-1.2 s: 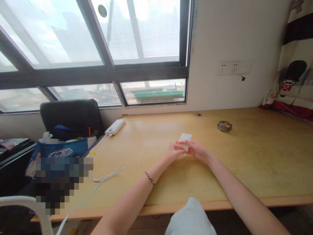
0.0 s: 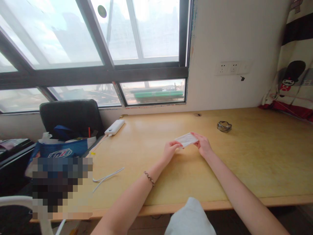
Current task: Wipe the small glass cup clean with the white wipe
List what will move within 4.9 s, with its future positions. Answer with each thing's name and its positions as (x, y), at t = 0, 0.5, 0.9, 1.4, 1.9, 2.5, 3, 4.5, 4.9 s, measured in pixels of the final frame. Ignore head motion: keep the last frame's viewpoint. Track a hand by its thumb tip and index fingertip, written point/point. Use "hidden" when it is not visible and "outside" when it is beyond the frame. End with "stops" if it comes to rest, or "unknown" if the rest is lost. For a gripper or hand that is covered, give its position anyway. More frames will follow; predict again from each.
left hand: (180, 145)/(183, 147) (177, 145)/(180, 146) (179, 140)/(179, 142) (179, 141)/(179, 143) (179, 141)/(178, 143) (180, 142)/(180, 142) (179, 141)/(178, 142) (184, 152)/(186, 152) (183, 150)/(184, 153)
right hand: (194, 134)/(192, 133) (194, 137)/(195, 132) (191, 139)/(190, 134) (191, 138)/(191, 133) (192, 137)/(192, 134) (193, 136)/(194, 134) (191, 138)/(192, 137) (188, 144)/(185, 145) (185, 150)/(185, 150)

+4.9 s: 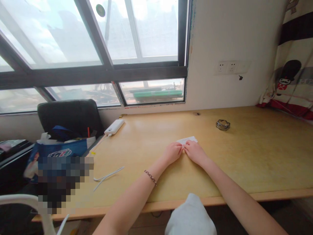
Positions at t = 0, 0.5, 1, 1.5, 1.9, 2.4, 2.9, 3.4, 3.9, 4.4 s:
white wipe: (187, 142) (223, 145) (237, 147) stops
left hand: (183, 149)/(184, 151) (184, 151)/(185, 152) (184, 151)/(185, 152) (179, 144)/(181, 146) (168, 137)/(173, 139) (173, 137)/(177, 140) (177, 141)/(178, 143) stops
right hand: (184, 148)/(184, 149) (223, 151)/(219, 148) (235, 154)/(231, 151) (209, 143)/(204, 139) (167, 146)/(164, 143) (177, 138)/(173, 140) (175, 139)/(171, 142) stops

